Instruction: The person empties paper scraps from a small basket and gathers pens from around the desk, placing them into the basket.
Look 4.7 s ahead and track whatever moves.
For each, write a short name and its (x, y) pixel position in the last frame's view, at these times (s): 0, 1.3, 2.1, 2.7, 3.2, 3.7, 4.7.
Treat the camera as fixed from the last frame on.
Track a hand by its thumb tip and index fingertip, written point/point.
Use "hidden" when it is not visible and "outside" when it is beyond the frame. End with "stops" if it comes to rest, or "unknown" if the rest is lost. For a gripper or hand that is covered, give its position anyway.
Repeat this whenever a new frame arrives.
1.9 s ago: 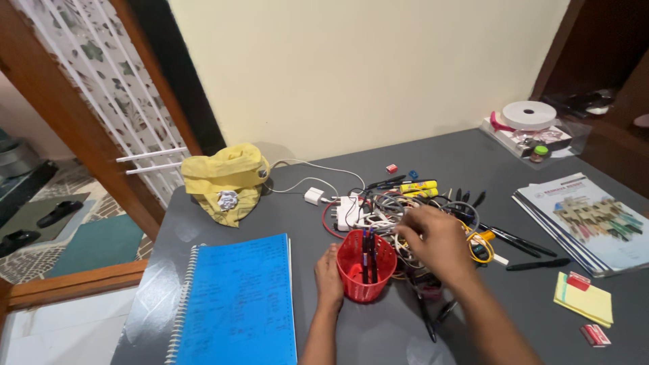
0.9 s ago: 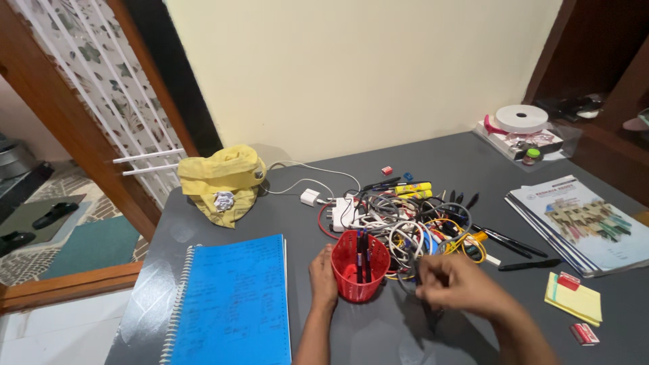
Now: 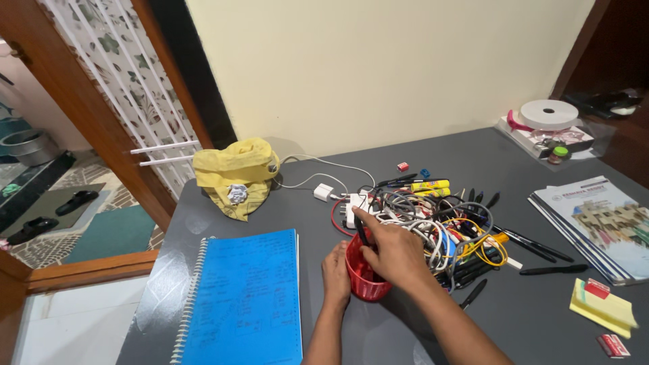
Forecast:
black pen: (473, 294) (489, 319) (466, 253) (390, 265) hidden hidden hidden
right hand: (365, 249)/(355, 209) (478, 307)/(469, 297) (429, 241)/(422, 239) (388, 252)/(400, 241) (456, 262)/(461, 262) (467, 297)/(470, 281) (490, 271)/(486, 256)

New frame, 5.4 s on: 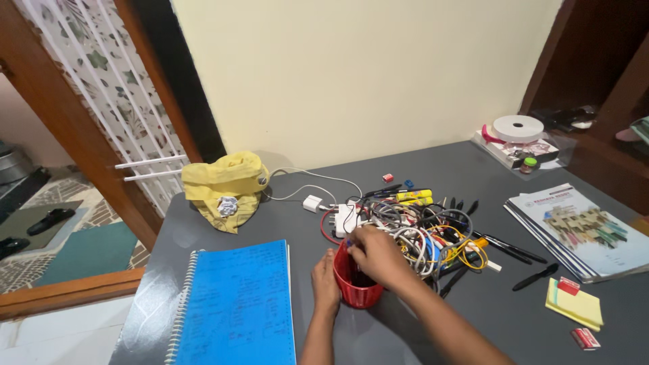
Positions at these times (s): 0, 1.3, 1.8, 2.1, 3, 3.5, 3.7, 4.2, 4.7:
black pen: (452, 282) (468, 281) (368, 245) (347, 251) hidden hidden hidden hidden hidden
black pen: hidden hidden hidden hidden hidden (453, 277) (454, 292) (462, 300) (470, 297)
right hand: (351, 246)/(352, 238) (484, 285)/(479, 274) (368, 256)/(359, 205) (355, 265)/(335, 228) (435, 261)/(444, 257) (451, 290)/(447, 270) (456, 303)/(456, 283) (489, 294)/(488, 293) (483, 302)/(481, 297)

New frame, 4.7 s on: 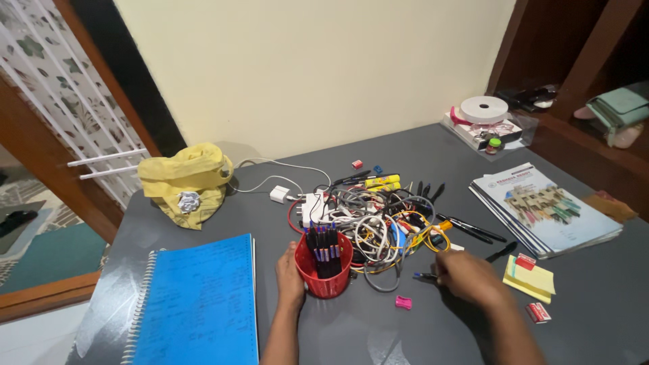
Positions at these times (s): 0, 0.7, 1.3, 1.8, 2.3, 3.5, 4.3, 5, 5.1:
black pen: (430, 277) (351, 223) (303, 243) hidden hidden hidden hidden hidden hidden
black pen: (502, 251) (502, 251) (502, 251) (502, 251) (490, 256) (403, 230) (304, 251) hidden hidden
right hand: (442, 281)/(440, 275) (344, 234)/(340, 199) (305, 262)/(290, 226) (423, 220)/(431, 210) (483, 245)/(485, 241) (402, 248)/(408, 188) (313, 267)/(296, 230) (484, 221)/(487, 216) (481, 223)/(482, 218)

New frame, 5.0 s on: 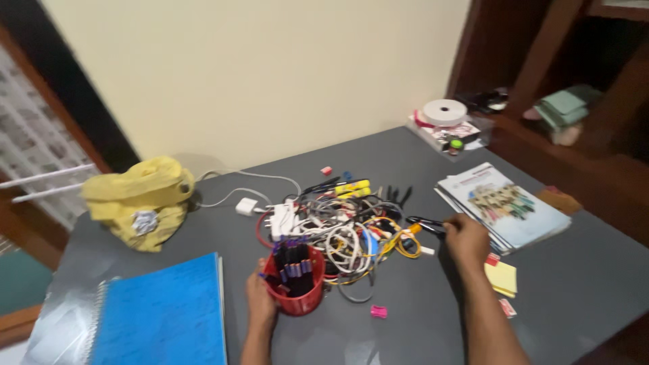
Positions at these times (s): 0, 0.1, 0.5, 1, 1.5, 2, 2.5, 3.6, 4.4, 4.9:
black pen: (430, 228) (430, 228) (431, 227) (324, 230) (255, 251) (267, 264) hidden hidden hidden hidden
black pen: (430, 221) (430, 221) (430, 221) (430, 221) (430, 221) (430, 221) (430, 221) (354, 219) (280, 273) hidden
right hand: (447, 223)/(450, 218) (444, 225)/(445, 220) (441, 237)/(443, 233) (320, 245)/(328, 220) (273, 262)/(269, 241) (282, 267)/(280, 244) (375, 213)/(377, 210) (349, 233)/(348, 215) (288, 280)/(290, 271) (429, 218)/(426, 214)

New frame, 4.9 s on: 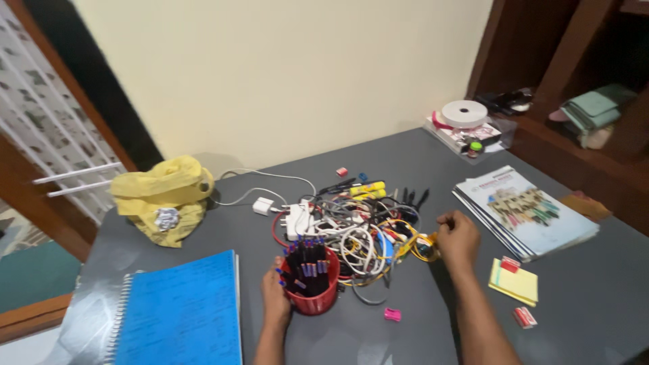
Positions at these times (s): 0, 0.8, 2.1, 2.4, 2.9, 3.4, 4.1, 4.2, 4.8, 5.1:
red plastic basket: (310, 281) (310, 282) (305, 285) (306, 285) (319, 299) (324, 304) stops
black pen: hidden (425, 195) (434, 217) (434, 217) (434, 217) (433, 212) (401, 223) (358, 267) (301, 323) hidden
right hand: (446, 222)/(443, 218) (418, 197)/(422, 197) (441, 235)/(433, 230) (429, 239)/(423, 228) (419, 241)/(413, 217) (416, 229)/(414, 202) (406, 224)/(416, 199) (366, 268)/(364, 230) (343, 325)/(313, 324) (375, 277)/(353, 261)

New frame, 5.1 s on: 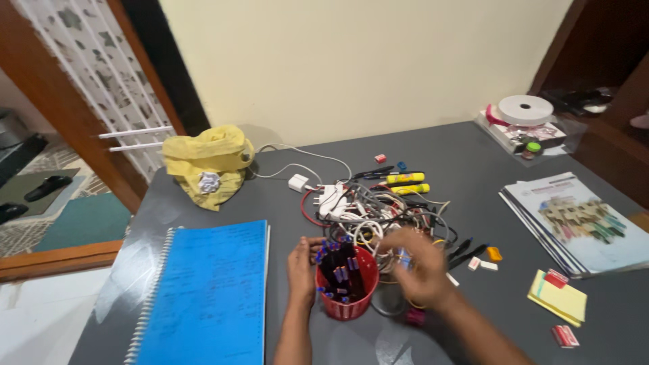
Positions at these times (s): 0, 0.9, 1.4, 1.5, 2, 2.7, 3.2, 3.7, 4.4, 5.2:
red plastic basket: (347, 284) (339, 282) (341, 282) (344, 283) (344, 283) (344, 286) (326, 273) (322, 269) (323, 267) (328, 266)
black pen: (463, 259) (459, 252) (490, 200) (464, 211) (353, 279) hidden hidden hidden hidden hidden
black pen: (471, 257) (471, 257) (471, 257) (471, 257) (471, 257) (471, 257) (471, 257) (471, 257) (448, 259) (485, 200)
left hand: (303, 237)/(324, 241) (316, 240)/(329, 247) (311, 238)/(327, 246) (310, 238)/(327, 246) (312, 238)/(327, 245) (310, 239)/(328, 247) (275, 238)/(303, 236) (271, 239)/(298, 234) (275, 238)/(302, 233) (275, 237)/(303, 231)
right hand: (402, 265)/(382, 245) (470, 244)/(461, 235) (499, 202)/(514, 187) (472, 213)/(492, 188) (377, 288)/(353, 273) (400, 273)/(378, 267) (348, 294)/(351, 284) (429, 236)/(422, 228) (439, 245)/(458, 242) (512, 188)/(517, 184)

